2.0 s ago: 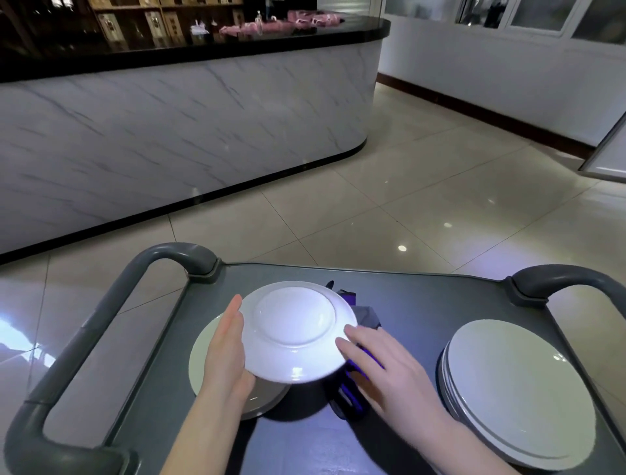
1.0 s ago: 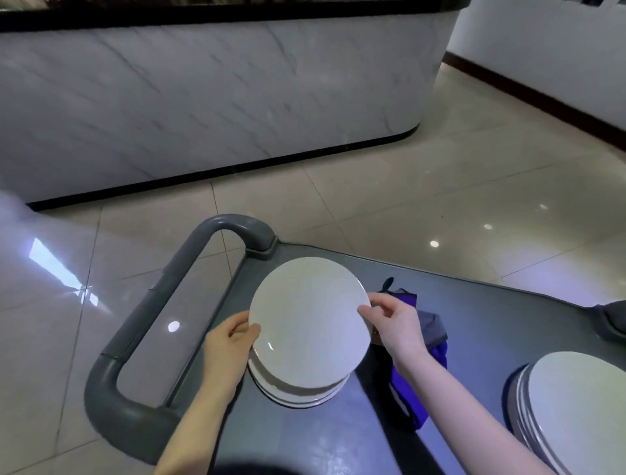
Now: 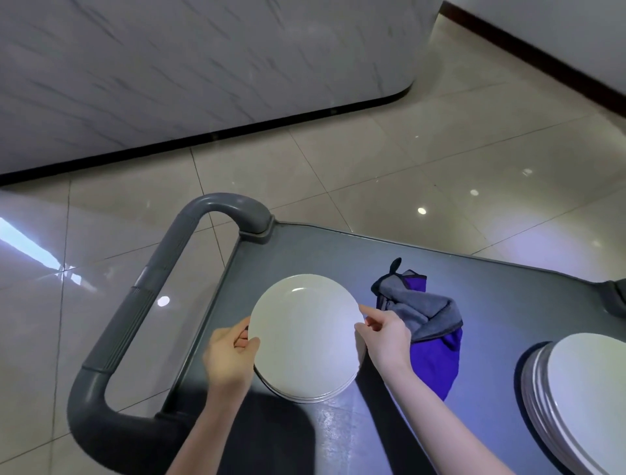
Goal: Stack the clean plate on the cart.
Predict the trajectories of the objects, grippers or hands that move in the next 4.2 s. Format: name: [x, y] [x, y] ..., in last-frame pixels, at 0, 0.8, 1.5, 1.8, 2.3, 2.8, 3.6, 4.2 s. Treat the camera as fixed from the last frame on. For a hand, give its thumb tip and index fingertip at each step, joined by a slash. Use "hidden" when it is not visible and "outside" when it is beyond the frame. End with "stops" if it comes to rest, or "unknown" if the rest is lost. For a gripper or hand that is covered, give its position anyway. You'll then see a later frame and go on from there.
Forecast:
white round plate: [307, 335] [271, 320] stops
white round plate: [593, 400] [593, 400] [593, 400] [594, 408] [577, 391] [451, 336] [336, 321] [354, 334]
purple and gray cloth: [425, 328] [425, 328] [425, 328] [425, 328] [425, 328] [425, 328] [418, 338] [444, 345]
left hand: [248, 345]/[256, 323] [376, 323]/[382, 321] [577, 389]/[548, 363] [558, 393]/[547, 357] [537, 385]/[546, 350] [407, 341]/[395, 309] [291, 309]/[285, 284] [313, 318]/[307, 291]
right hand: [364, 327]/[357, 319] [474, 338]/[467, 326] outside outside outside [524, 375]/[529, 344] [435, 341]/[425, 328] [478, 348]/[467, 344]

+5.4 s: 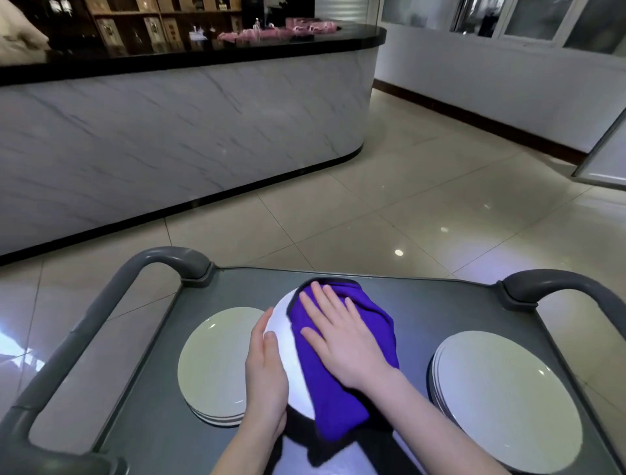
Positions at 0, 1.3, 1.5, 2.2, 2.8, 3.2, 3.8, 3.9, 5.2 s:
white round plate: [298, 353] [308, 351] [312, 345] [308, 347] [319, 341] [317, 350] [347, 389] [345, 389] [327, 346]
purple and gray cloth: [340, 362] [342, 363] [354, 364] [342, 364] [346, 358] [354, 359] [388, 376] [389, 377] [368, 386]
left hand: [267, 333]/[274, 309] [272, 321]/[283, 302] [255, 319]/[262, 295] [273, 322]/[282, 300] [288, 314]/[297, 298] [268, 319]/[281, 302] [316, 328]/[328, 312] [311, 326]/[324, 311] [279, 300]/[298, 283]
right hand: [306, 328]/[305, 290] [309, 323]/[310, 284] [344, 343]/[347, 304] [312, 328]/[315, 289] [295, 357]/[292, 314] [334, 386]/[331, 341] [348, 334]/[349, 313] [353, 332]/[355, 319] [364, 346]/[369, 338]

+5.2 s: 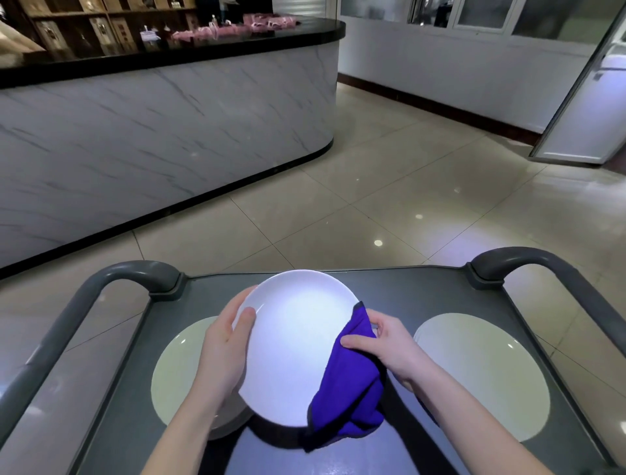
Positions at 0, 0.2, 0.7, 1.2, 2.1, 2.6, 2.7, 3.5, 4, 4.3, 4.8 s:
white round plate: [301, 348] [303, 364] [302, 324] [296, 353] [302, 345] [311, 313] [308, 320] [296, 360] [291, 334] [293, 366] [296, 328]
purple and gray cloth: [347, 382] [351, 377] [320, 375] [347, 364] [346, 371] [327, 370] [319, 372] [344, 365] [333, 373] [344, 371] [315, 383]
left hand: [249, 306]/[266, 287] [279, 303]/[299, 291] [247, 327]/[250, 319] [260, 306]/[275, 300] [257, 300]/[273, 299] [261, 309]/[270, 313] [261, 311]/[270, 309] [261, 313]/[269, 331] [240, 302]/[249, 312] [285, 315]/[273, 333] [238, 313]/[250, 311]
right hand: [340, 343]/[344, 334] [338, 330]/[347, 328] [345, 319]/[342, 322] [331, 318]/[346, 320] [341, 314]/[346, 317] [356, 306]/[352, 311] [350, 318]/[345, 321] [324, 311]/[341, 317] [334, 318]/[336, 324] [315, 320]/[334, 327] [341, 319]/[337, 326]

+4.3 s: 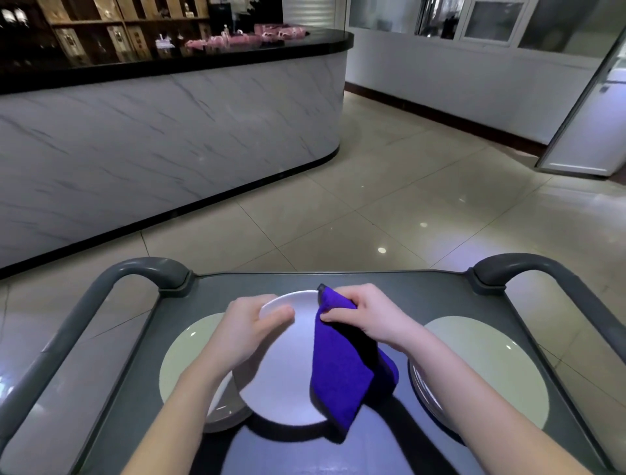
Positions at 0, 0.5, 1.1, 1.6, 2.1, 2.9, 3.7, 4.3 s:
white round plate: [298, 357] [301, 323] [296, 349] [298, 364] [309, 318] [300, 329] [307, 334] [284, 342]
purple and gray cloth: [347, 364] [318, 376] [339, 361] [344, 374] [321, 373] [344, 358] [338, 371] [316, 367]
left hand: [292, 309]/[280, 326] [246, 307]/[258, 305] [260, 300]/[268, 318] [286, 304]/[273, 326] [256, 300]/[266, 300] [250, 292]/[268, 306] [259, 300]/[259, 287] [280, 340]/[271, 327]
right hand: [320, 315]/[338, 321] [345, 316]/[341, 322] [328, 309]/[341, 319] [331, 324]/[347, 332] [352, 317]/[346, 323] [346, 319]/[348, 327] [348, 328]/[338, 323] [310, 365]/[324, 376]

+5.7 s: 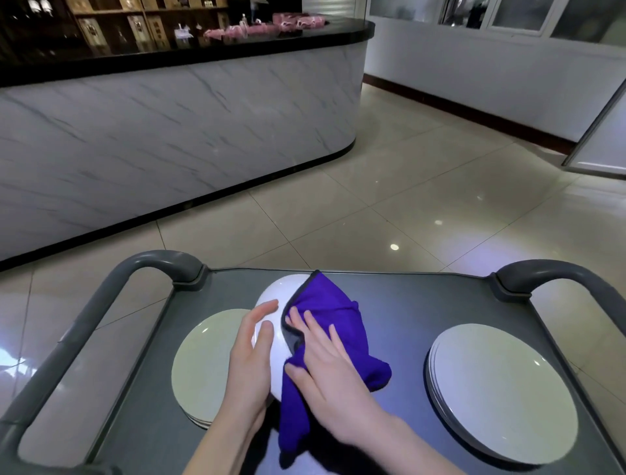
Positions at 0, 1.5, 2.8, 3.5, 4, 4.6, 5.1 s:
white round plate: [289, 328] [292, 335] [251, 359] [252, 370] [251, 370] [206, 364] [206, 364]
purple and gray cloth: [328, 348] [347, 363] stops
left hand: [266, 322]/[280, 303] [240, 325]/[248, 310] [173, 373]/[178, 347] [177, 379]/[179, 353] [184, 381]/[180, 356] [327, 343]/[336, 336] [464, 390]/[445, 356]
right hand: [289, 361]/[286, 346] [345, 372]/[332, 334] [282, 339]/[267, 323] [279, 349]/[271, 339] [275, 356]/[267, 342] [424, 348]/[414, 337] [549, 404]/[553, 373]

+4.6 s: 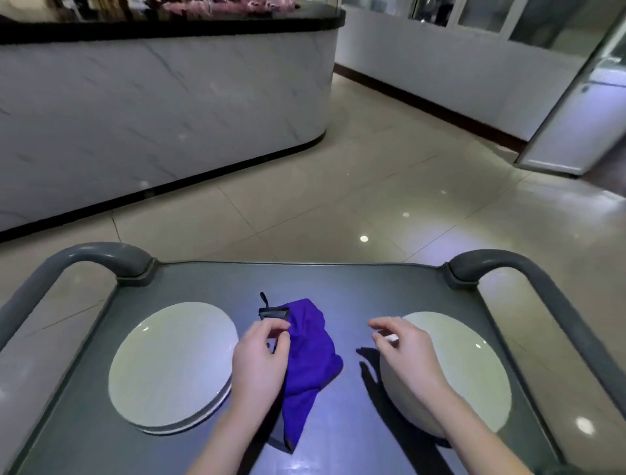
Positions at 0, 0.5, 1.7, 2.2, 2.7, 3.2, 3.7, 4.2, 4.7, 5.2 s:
white round plate: [455, 370] [455, 370] [358, 345] [247, 330] [197, 350] [203, 364] [267, 351] [266, 346] [283, 352] [283, 342]
purple and gray cloth: [303, 360] [303, 360] [303, 360] [303, 360] [303, 356] [299, 336] [290, 337] [289, 352] [322, 313] [317, 360]
left hand: [279, 336]/[289, 329] [414, 375]/[398, 343] [315, 344]/[305, 318] [201, 324]/[208, 310] [150, 343]/[158, 328] [154, 355]/[164, 340] [212, 332]/[230, 316] [195, 320]/[224, 305] [230, 319]/[239, 299] [228, 311]/[245, 294]
right hand: [377, 337]/[368, 326] [489, 383]/[493, 355] [408, 353]/[409, 323] [290, 345]/[297, 319] [242, 439]/[247, 406] [294, 350]/[299, 359] [279, 314]/[278, 324] [280, 399]/[262, 369] [275, 330]/[270, 309] [253, 391]/[241, 377]

